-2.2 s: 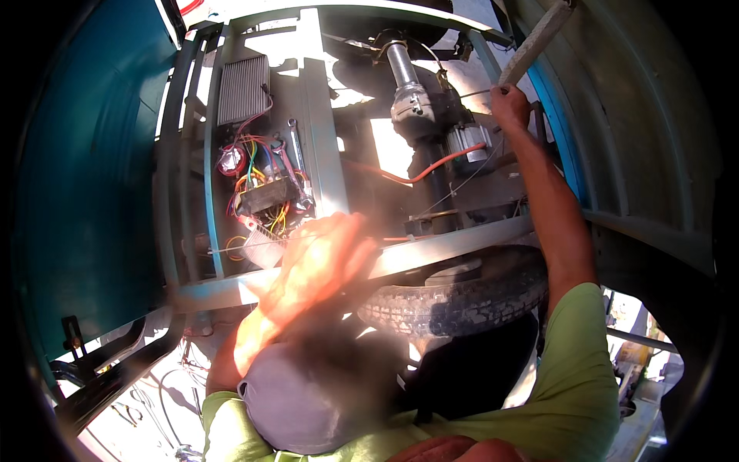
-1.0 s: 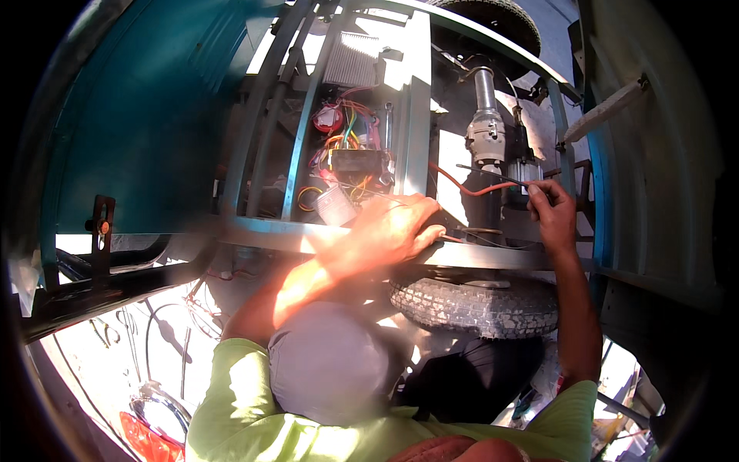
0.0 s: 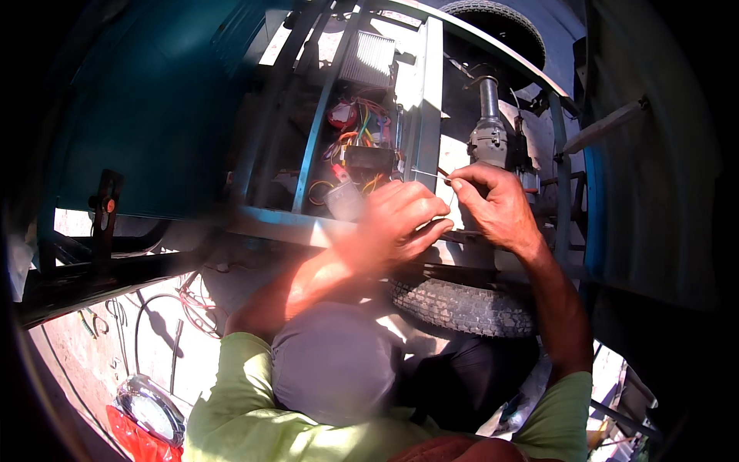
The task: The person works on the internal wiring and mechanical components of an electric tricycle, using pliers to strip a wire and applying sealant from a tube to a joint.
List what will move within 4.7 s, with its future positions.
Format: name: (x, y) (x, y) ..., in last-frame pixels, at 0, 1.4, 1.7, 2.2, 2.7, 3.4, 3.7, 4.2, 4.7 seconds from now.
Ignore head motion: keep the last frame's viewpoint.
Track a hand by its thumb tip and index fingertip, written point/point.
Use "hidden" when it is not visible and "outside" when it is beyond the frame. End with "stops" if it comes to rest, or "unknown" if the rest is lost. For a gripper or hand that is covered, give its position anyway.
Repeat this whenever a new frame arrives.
yellow and green handled pliers: (92, 323) (92, 323) (92, 323) (92, 323) (92, 323) (92, 323) (82, 308) (91, 314) (112, 368)
thin steel cable wire: (436, 176) (458, 188) (460, 240) (418, 230) (435, 279) (289, 314) (285, 311) (289, 296) (247, 300)
left hand: (442, 225)/(444, 210) (423, 184)/(415, 165) (337, 278)/(330, 262) (342, 430)/(330, 420) (229, 365)/(224, 356) (101, 312)/(97, 318) (96, 302)/(91, 311) (101, 325)/(102, 328) (134, 379)/(136, 369)
right hand: (457, 184)/(454, 180) (505, 221)/(497, 214) (483, 231)/(473, 221) (465, 240)/(452, 225) (463, 274)/(455, 271) (300, 318)/(298, 308) (291, 311)/(292, 304) (298, 300)/(299, 293) (267, 307)/(265, 298)

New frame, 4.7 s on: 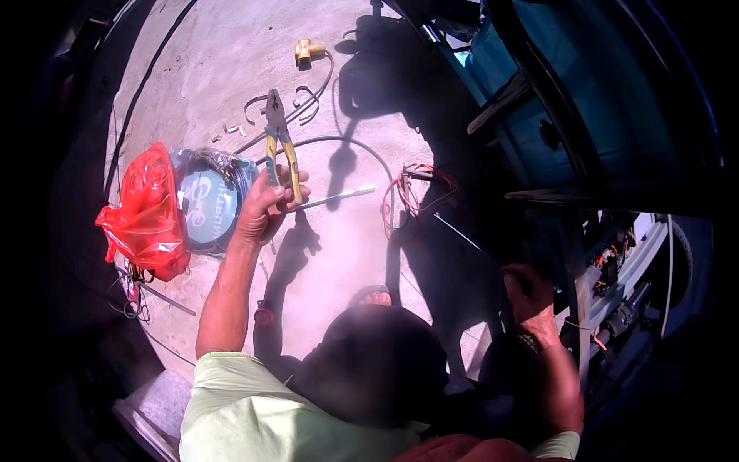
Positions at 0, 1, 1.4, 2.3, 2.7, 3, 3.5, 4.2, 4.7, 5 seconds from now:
yellow and green handled pliers: (279, 141) (457, 277) (462, 281) (459, 286) (452, 276) (451, 249) (463, 282) (477, 272) (475, 269) (464, 259)
thin steel cable wire: (491, 258) (560, 339) (572, 347) (569, 348) (564, 326) (548, 278) (540, 281) (544, 278) (543, 276) (536, 270)
left hand: (279, 177)/(289, 172) (454, 295)/(451, 291) (454, 295)/(451, 280) (459, 297)/(449, 290) (463, 291)/(450, 283) (464, 277)/(457, 269) (474, 279)/(478, 268) (501, 271)/(490, 273) (504, 274)/(487, 278) (491, 261)/(477, 264)
right hand: (509, 280)/(506, 271) (513, 300)/(512, 287) (505, 300)/(501, 289) (492, 296)/(491, 289) (497, 296)/(509, 276) (439, 301)/(441, 277) (442, 317)/(433, 312) (457, 308)/(441, 304) (449, 303)/(433, 311) (442, 290)/(430, 305)

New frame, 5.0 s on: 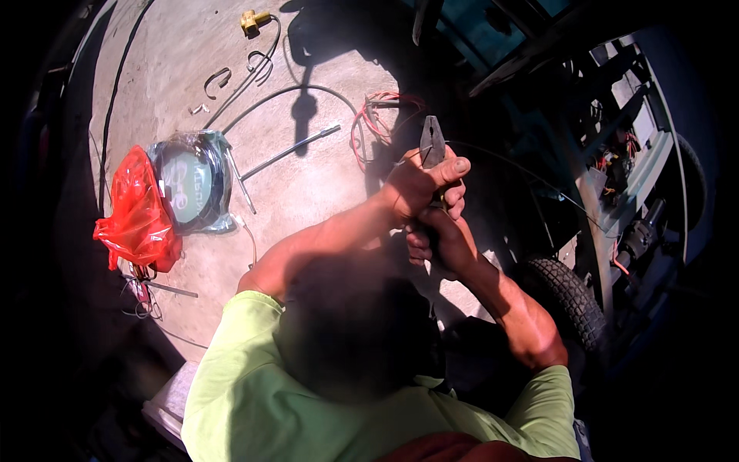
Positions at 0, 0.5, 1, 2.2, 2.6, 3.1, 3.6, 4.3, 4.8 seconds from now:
yellow and green handled pliers: (433, 165) (434, 163) (432, 171) (425, 169) (424, 166) (424, 161) (430, 165) (413, 176) (419, 171)
thin steel cable wire: (525, 171) (524, 164) (524, 168) (513, 160) (514, 159) (514, 163) (522, 165) (514, 170) (512, 158)
left hand: (467, 164)/(452, 172) (442, 162)/(429, 144) (417, 148)/(414, 139) (408, 144)/(401, 134) (409, 147)/(397, 129) (449, 171)/(443, 181) (457, 175)/(454, 187) (436, 170)/(429, 184) (444, 179)/(438, 188)
right hand: (422, 210)/(412, 228) (418, 209)/(410, 218) (418, 221)/(411, 217) (414, 220)/(405, 206) (415, 211)/(410, 208) (421, 208)/(407, 218) (427, 210)/(413, 213) (403, 204)/(399, 212) (412, 213)/(406, 234)

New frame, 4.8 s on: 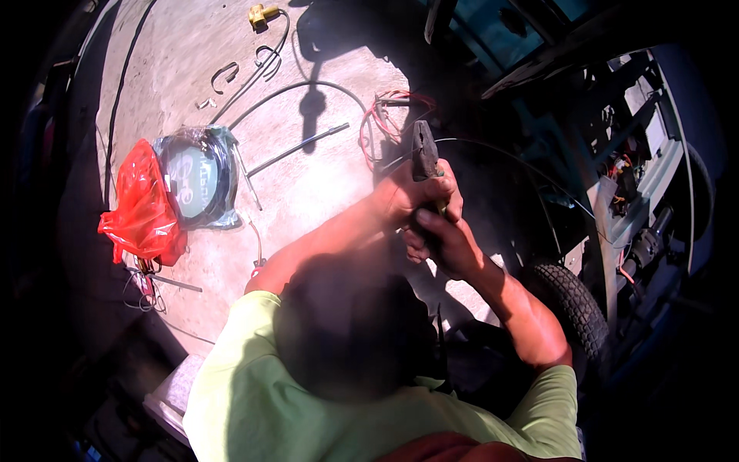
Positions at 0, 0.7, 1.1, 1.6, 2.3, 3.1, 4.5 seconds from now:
yellow and green handled pliers: (428, 173) (441, 162) (440, 167) (434, 165) (431, 194) (425, 171) (418, 165)
thin steel cable wire: (523, 163) (538, 158) (533, 156) (534, 161) (547, 232) (549, 232) (558, 231)
left hand: (454, 183)/(447, 191) (448, 163)/(449, 162) (416, 135)/(420, 138) (453, 169)/(433, 145) (434, 221)/(440, 201) (427, 197)/(426, 182) (417, 193)/(404, 174)
right hand: (420, 215)/(413, 236) (423, 196)/(420, 208) (424, 202)/(421, 204) (413, 205)/(417, 206) (458, 174)/(459, 173) (471, 165)/(473, 162) (478, 164)/(481, 157)

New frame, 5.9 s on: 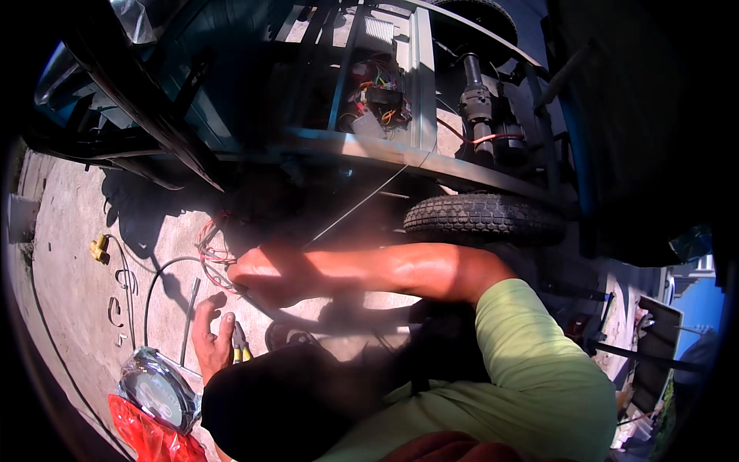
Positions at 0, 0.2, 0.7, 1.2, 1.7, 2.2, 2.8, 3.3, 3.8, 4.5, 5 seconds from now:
thin steel cable wire: (363, 203) (372, 209) (303, 204) (347, 178) (460, 75) (505, 78) (487, 67) (504, 76) hidden hidden hidden
left hand: (229, 316)/(223, 300) (238, 287)/(239, 284) (238, 255)/(245, 262) (258, 257)/(264, 262) (278, 260)/(273, 243) (287, 281)/(284, 275) (280, 288)/(277, 286) stops
right hand: (254, 288)/(249, 286) (255, 285)/(250, 273) (317, 228)/(330, 219) (370, 205)/(365, 225) (487, 66)/(479, 64) (539, 86)/(536, 89) (530, 89)/(529, 92) (532, 88)/(532, 90) (531, 83)/(528, 88) (522, 80)/(522, 82) (516, 86)/(518, 86)

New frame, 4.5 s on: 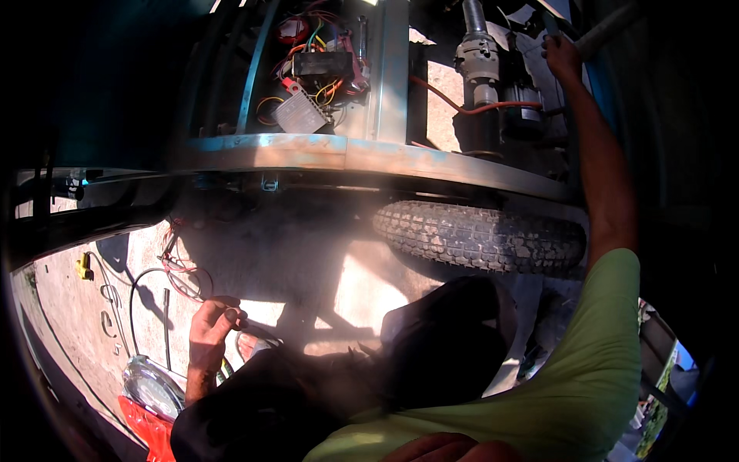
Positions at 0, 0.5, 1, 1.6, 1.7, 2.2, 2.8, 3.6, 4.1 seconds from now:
right hand: (544, 35)/(543, 38) (536, 42)/(538, 42) (533, 43)/(534, 43) (533, 42)/(532, 43) (535, 43)/(535, 44) (535, 46)/(536, 47) (535, 50)/(535, 53) (524, 57)/(525, 57) (522, 56)/(526, 57)

